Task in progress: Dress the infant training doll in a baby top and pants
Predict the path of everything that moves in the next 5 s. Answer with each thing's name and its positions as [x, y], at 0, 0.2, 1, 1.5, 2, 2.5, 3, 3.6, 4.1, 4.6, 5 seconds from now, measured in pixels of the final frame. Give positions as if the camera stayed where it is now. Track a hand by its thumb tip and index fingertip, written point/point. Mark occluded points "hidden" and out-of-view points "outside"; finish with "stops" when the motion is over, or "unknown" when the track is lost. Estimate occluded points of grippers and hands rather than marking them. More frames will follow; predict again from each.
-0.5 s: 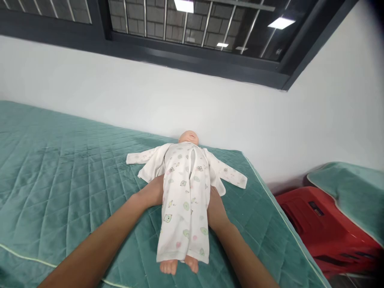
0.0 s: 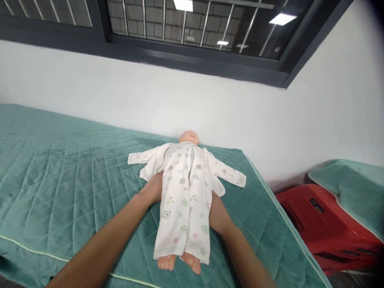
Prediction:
white printed baby top: [187, 166] [187, 166] [186, 168] [186, 170] [186, 172] [185, 167] [188, 172] [185, 177] [186, 179] stops
left hand: [176, 180]/[178, 177] [170, 185]/[175, 183] [159, 194]/[167, 199] [148, 175]/[148, 170] [147, 175]/[143, 173] [142, 169]/[141, 171] [171, 169]/[173, 173] [176, 143]/[171, 143] [184, 135]/[186, 135] [189, 143]/[191, 145] [189, 143]/[191, 145]
right hand: [194, 203]/[188, 195] [195, 203]/[189, 199] [209, 197]/[208, 203] [218, 190]/[225, 187] [237, 189]/[238, 194] [201, 185]/[203, 182] [208, 165]/[206, 163] [193, 145]/[200, 149] [197, 147]/[197, 153] [195, 142]/[194, 146] [194, 141]/[191, 142]

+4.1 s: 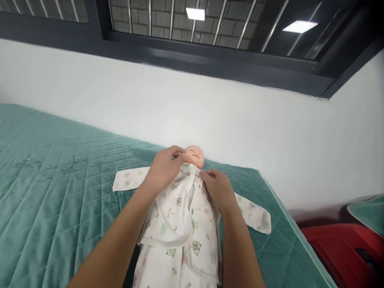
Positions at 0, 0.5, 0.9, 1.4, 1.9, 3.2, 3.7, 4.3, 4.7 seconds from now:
left hand: [185, 156]/[188, 155] [191, 166]/[194, 167] [190, 166]/[194, 168] [189, 167]/[192, 164] [188, 171]/[190, 163] [184, 166]/[195, 166] [184, 167]/[196, 168] [183, 167]/[193, 169] [182, 165]/[192, 164]
right hand: [201, 171]/[202, 180] [200, 166]/[197, 170] [198, 165]/[194, 165] [190, 171]/[192, 168] [188, 175]/[190, 169] [201, 171]/[196, 169] [199, 172]/[191, 173] [197, 171]/[193, 170] [200, 171]/[197, 169]

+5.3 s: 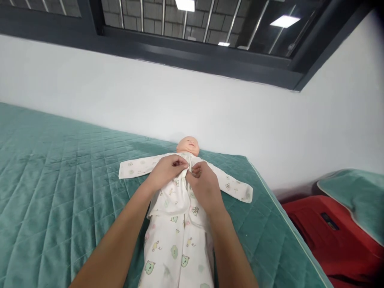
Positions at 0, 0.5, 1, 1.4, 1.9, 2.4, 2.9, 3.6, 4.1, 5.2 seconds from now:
left hand: [188, 165]/[189, 167] [190, 165]/[189, 167] [190, 165]/[188, 166] [188, 169]/[188, 165] [190, 166]/[189, 164] [189, 165]/[188, 163] [189, 166]/[189, 163] [187, 158]/[193, 155] [185, 159]/[191, 154] [184, 163]/[185, 167]
right hand: [189, 171]/[193, 170] [196, 166]/[193, 167] [191, 167]/[191, 166] [187, 170]/[190, 167] [186, 171]/[185, 168] [187, 171]/[187, 164] [192, 167]/[192, 165] [195, 162]/[191, 158] [192, 162]/[189, 156] [193, 174]/[201, 182]

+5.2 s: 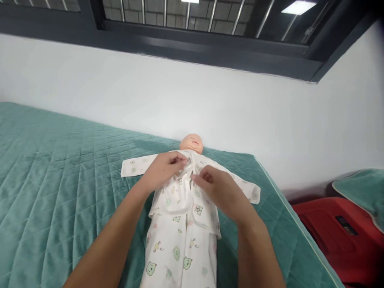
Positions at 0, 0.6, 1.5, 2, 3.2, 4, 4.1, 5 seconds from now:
left hand: [187, 162]/[188, 166] [191, 182]/[189, 183] [193, 183]/[189, 183] [193, 184]/[190, 184] [182, 187]/[188, 182] [178, 159]/[177, 161] [175, 155]/[174, 157] [161, 149]/[162, 150]
right hand: [196, 174]/[205, 183] [199, 188]/[205, 194] [194, 176]/[194, 191] [200, 172]/[196, 179] [192, 182]/[193, 179] [209, 168]/[208, 172] [204, 171]/[203, 175] [157, 218]/[161, 232]

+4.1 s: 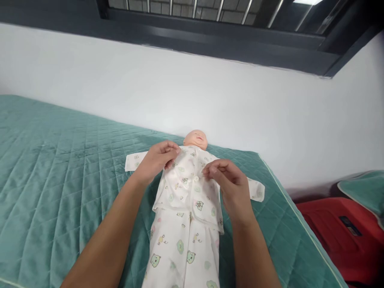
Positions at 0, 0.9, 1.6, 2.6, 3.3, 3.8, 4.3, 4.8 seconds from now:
left hand: [180, 151]/[179, 153] [165, 144]/[166, 146] [161, 146]/[162, 146] [145, 158]/[147, 154] [126, 155]/[127, 152] [132, 153]/[131, 148] [133, 154]/[133, 148] [130, 153]/[130, 143]
right hand: [211, 167]/[209, 171] [162, 213]/[166, 226] [156, 210]/[154, 219] [151, 227]/[148, 232] [252, 186]/[257, 183] [258, 188]/[259, 181] [255, 189]/[254, 180] [257, 187]/[258, 177]

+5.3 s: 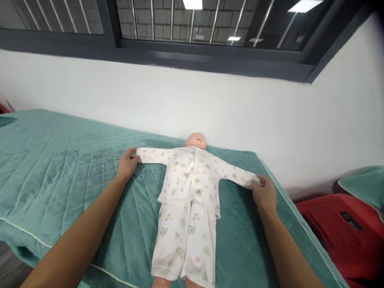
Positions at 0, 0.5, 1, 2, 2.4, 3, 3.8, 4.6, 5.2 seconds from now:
white printed baby top: [192, 174] [190, 177] [190, 177] [190, 176] [189, 179] [188, 178] [189, 183] stops
white printed baby pants: [187, 237] [187, 237] [187, 237] [187, 237] [187, 237] [187, 237] [184, 235] [182, 242] [182, 252]
left hand: [139, 156]/[138, 149] [156, 201]/[161, 191] [160, 201]/[160, 206] [161, 199]/[162, 201] [166, 201]/[175, 191] [181, 206]/[184, 207] [156, 274]/[160, 276] [151, 287]/[154, 281] outside/[162, 284]
right hand: [254, 181]/[256, 176] [218, 211]/[218, 198] [215, 221]/[216, 212] [211, 215]/[213, 209] [208, 209]/[204, 195] [197, 214]/[192, 206] outside/[201, 276] [178, 287]/[171, 284] outside/[203, 285]

